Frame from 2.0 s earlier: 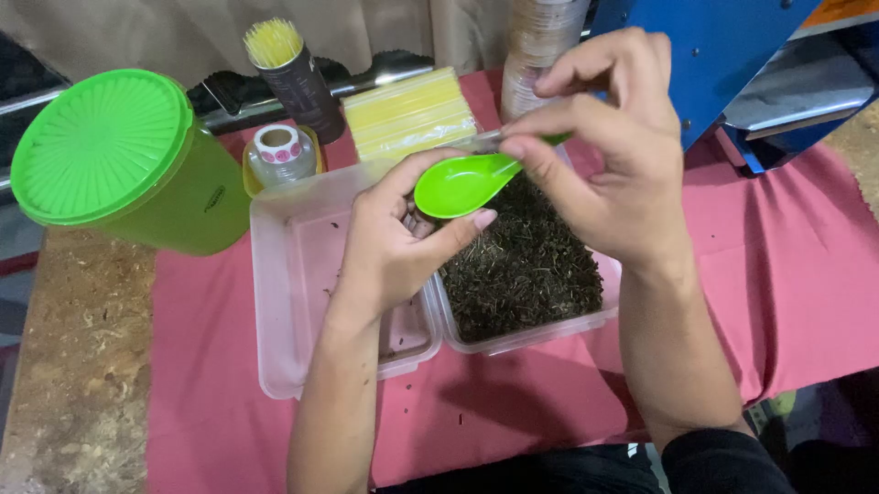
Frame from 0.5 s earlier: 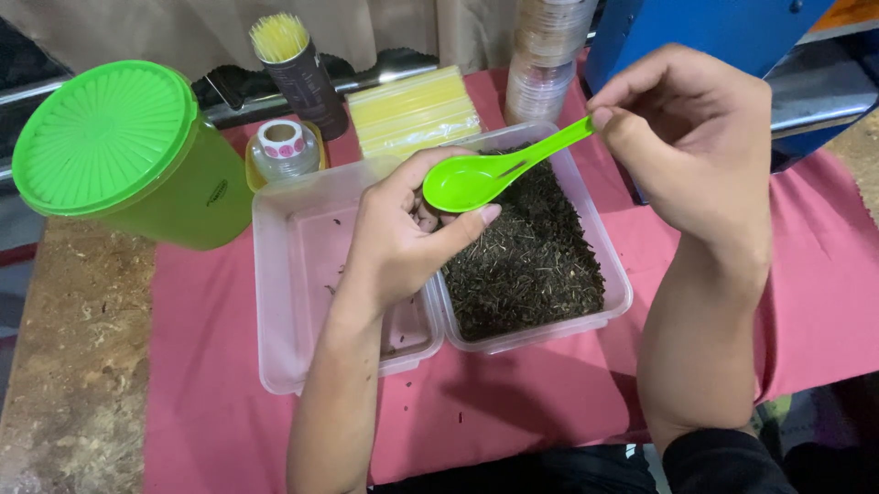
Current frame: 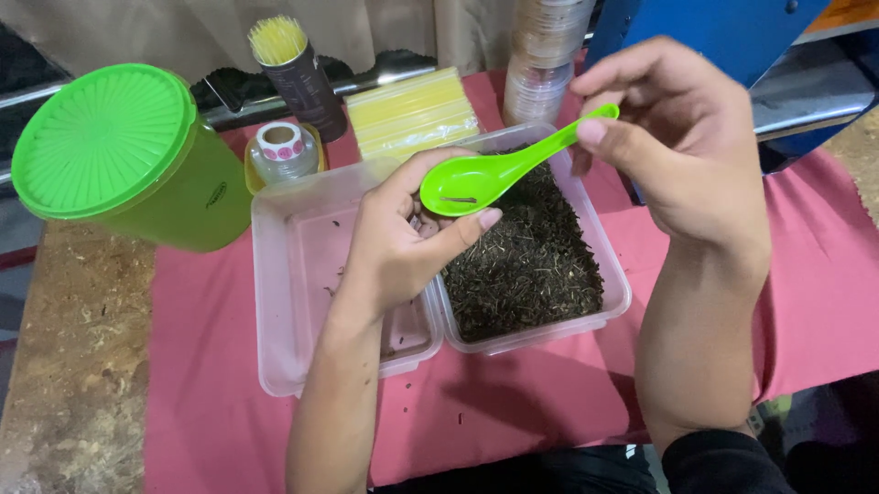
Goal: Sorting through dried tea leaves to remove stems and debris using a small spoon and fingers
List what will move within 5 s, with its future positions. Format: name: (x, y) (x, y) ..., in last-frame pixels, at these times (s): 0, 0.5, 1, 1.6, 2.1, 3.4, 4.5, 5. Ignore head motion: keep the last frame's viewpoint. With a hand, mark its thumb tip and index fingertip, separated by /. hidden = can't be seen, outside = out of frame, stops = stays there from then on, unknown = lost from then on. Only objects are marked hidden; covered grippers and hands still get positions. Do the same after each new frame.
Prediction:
green plastic spoon: (505, 169) (528, 146) (535, 181) (532, 188) (462, 189) (391, 202) (442, 183) (405, 162)
short brown tea stem: (460, 200) (480, 152) (490, 217) (476, 202) (425, 212) (491, 210) hidden hidden
left hand: (493, 216)/(475, 163) (473, 215)/(417, 112) (412, 185)/(384, 115) (434, 198)/(441, 156) (453, 235)/(430, 163) (383, 245)/(364, 151) (432, 225)/(404, 157) (401, 200)/(373, 149)
right hand: (575, 120)/(584, 85) (572, 133)/(561, 117) (586, 166)/(574, 144) (582, 176)/(571, 149) (522, 201)/(509, 166) (470, 240)/(470, 211) (515, 184)/(519, 160) (505, 244)/(518, 243)

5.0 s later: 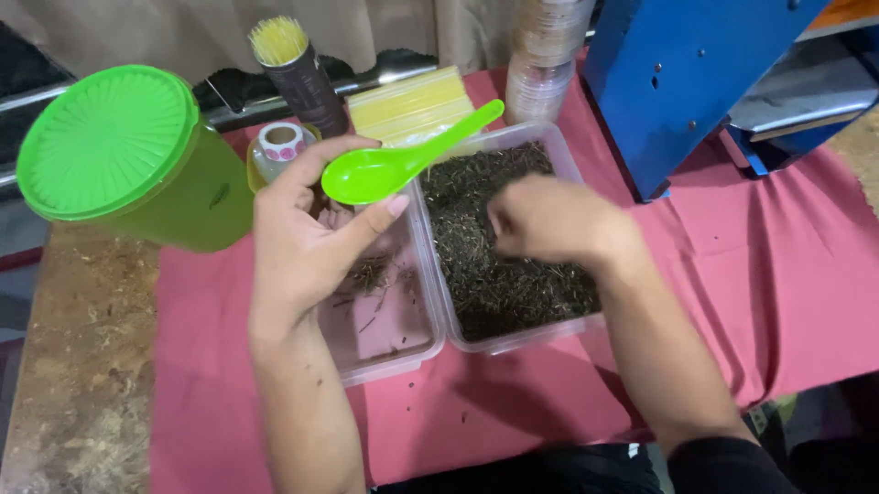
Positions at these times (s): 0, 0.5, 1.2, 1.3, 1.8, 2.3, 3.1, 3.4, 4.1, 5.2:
green plastic spoon: (405, 163) (434, 165) (447, 176) (453, 176) (437, 175) (436, 173) (474, 163) (485, 166) (489, 181) (477, 164)
short brown tea stem: hidden hidden hidden (536, 145) (512, 153) (511, 150) (543, 124) (544, 122) (528, 133) (415, 204)
left hand: (402, 201)/(373, 151) (429, 201)/(405, 149) (439, 210)/(417, 159) (443, 209)/(424, 161) (433, 205)/(417, 155) (435, 202)/(418, 156) (463, 208)/(444, 149) (477, 220)/(453, 167) (492, 242)/(467, 199) (471, 215)/(438, 171)
right hand: (506, 243)/(519, 243) (510, 250)/(516, 259) (554, 151)/(553, 148) (552, 137)/(548, 136) (531, 150)/(523, 144) (529, 146)/(524, 139) (550, 123)/(546, 92) (561, 117)/(544, 80) (539, 127)/(521, 82) (553, 108)/(540, 84)

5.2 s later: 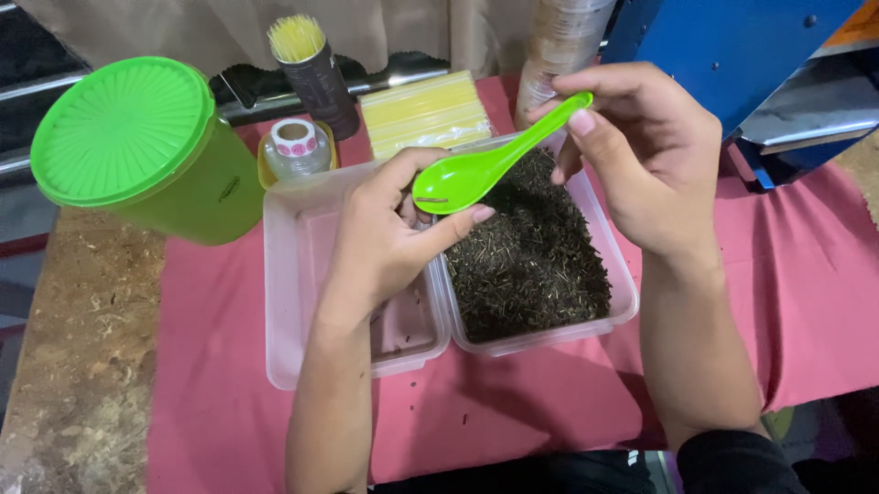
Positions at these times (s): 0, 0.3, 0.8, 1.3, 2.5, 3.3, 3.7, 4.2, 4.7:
green plastic spoon: (494, 163) (462, 157) (410, 152) (388, 150) (462, 183) (509, 156) (559, 185) (539, 208) (527, 209)
short brown tea stem: (431, 200) (402, 174) (430, 159) (405, 160) hidden hidden hidden hidden hidden
left hand: (485, 215)/(454, 170) (461, 192)/(427, 149) (408, 171)/(382, 120) (386, 168)/(354, 96) (465, 252)/(421, 155) (352, 151)/(348, 141) (406, 172)/(398, 168) (431, 224)/(424, 220) (429, 223)/(423, 221)
right hand: (574, 110)/(561, 87) (549, 133)/(539, 114) (505, 167)/(488, 147) (474, 178)/(463, 165) (495, 158)/(488, 142) (542, 125)/(542, 115) (583, 162)/(588, 160) (550, 211)/(543, 205) (556, 213)/(539, 205)

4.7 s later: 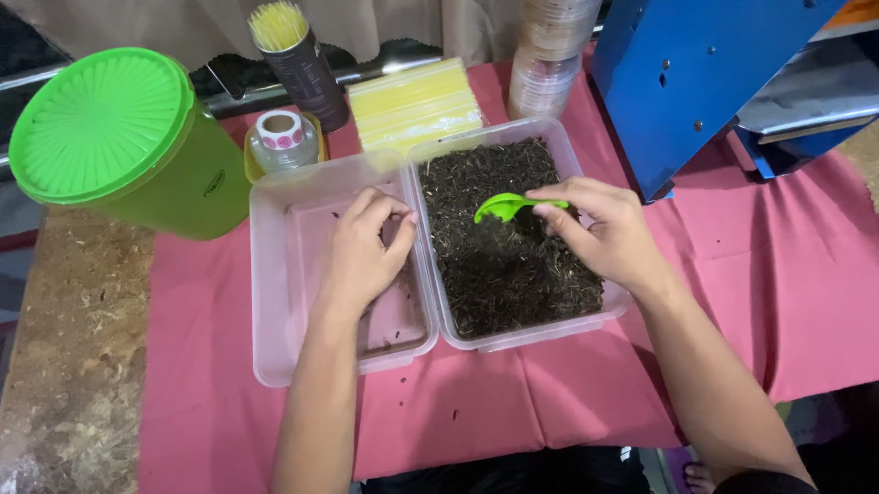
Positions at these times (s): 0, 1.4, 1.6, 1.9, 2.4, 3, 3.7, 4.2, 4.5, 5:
green plastic spoon: (515, 204) (519, 212) (498, 231) (520, 227) (521, 224) (518, 234) (507, 250) (507, 254) (510, 249) (514, 237)
left hand: (416, 218)/(409, 216) (416, 221)/(409, 222) (416, 221)/(409, 222) (415, 223)/(410, 222) (416, 220)/(409, 220) (416, 222)/(410, 220) (417, 225)/(412, 224) (418, 226)/(413, 225) (420, 226)/(414, 225) (435, 258)/(440, 247)
right hand: (545, 208)/(527, 200) (559, 227)/(542, 220) (534, 242)/(516, 236) (559, 235)/(536, 227) (548, 218)/(538, 215) (539, 227)/(532, 227) (525, 235)/(516, 241) (525, 228)/(518, 239) (530, 214)/(522, 227) (539, 200)/(533, 211)

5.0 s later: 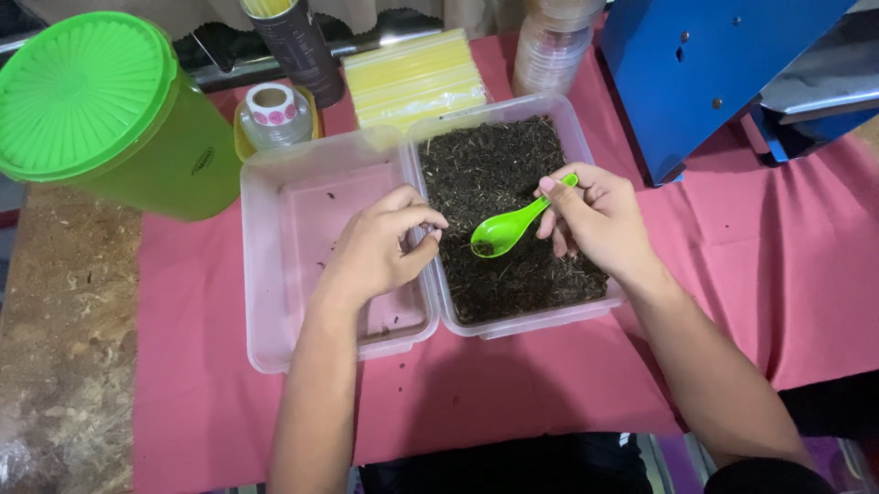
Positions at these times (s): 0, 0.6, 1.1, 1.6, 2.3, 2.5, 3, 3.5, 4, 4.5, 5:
green plastic spoon: (519, 221) (525, 215) (538, 202) (530, 197) (521, 209) (509, 231) (500, 239) stops
long thin tea stem: hidden (476, 233) (479, 204) (474, 193) (469, 180) (470, 171) (460, 171) (452, 164) (459, 163) (462, 156) (468, 165)
left hand: (436, 242)/(441, 231) (462, 235)/(461, 235) (462, 211)/(453, 218) (457, 202)/(447, 206) (452, 190)/(451, 193) (451, 189)/(452, 188) (451, 184)/(454, 179) (442, 174)/(440, 172) (443, 173)/(441, 174) (436, 165)/(439, 165) (442, 170)/(443, 171)
right hand: (546, 182)/(539, 194) (564, 176)/(548, 188) (575, 169)/(557, 180) (561, 188)/(547, 190) (551, 189)/(536, 196) (534, 203)/(519, 215) (530, 179)/(534, 182) (473, 156)/(474, 168) (484, 160)/(485, 172) (491, 159)/(486, 161) (488, 163)/(486, 160)

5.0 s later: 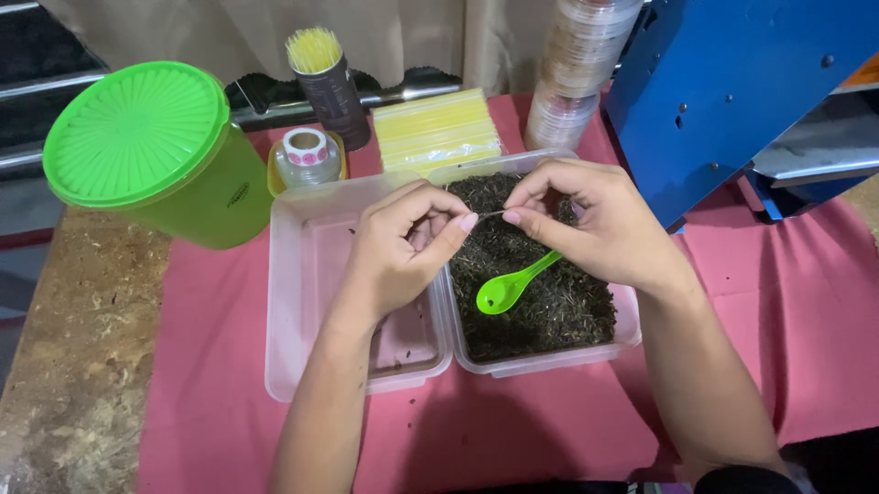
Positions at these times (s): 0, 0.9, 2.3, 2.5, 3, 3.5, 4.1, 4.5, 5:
long thin tea stem: (490, 214) (446, 196) (444, 198) (446, 201) (476, 215) (497, 192) (522, 173) (526, 162) (543, 157)
left hand: (467, 217)/(467, 219) (450, 210)/(443, 206) (455, 215)/(445, 207) (458, 216)/(447, 213) (457, 212)/(452, 217) (456, 205)/(453, 209) (467, 213)/(460, 200) (456, 207)/(453, 206) (438, 195)/(429, 204)
right hand: (509, 213)/(507, 211) (556, 179)/(551, 165) (525, 199)/(516, 188) (516, 208)/(507, 202) (498, 228)/(494, 231) (517, 203)/(515, 212) (535, 187)/(538, 182) (545, 178)/(553, 166) (549, 173)/(566, 157)

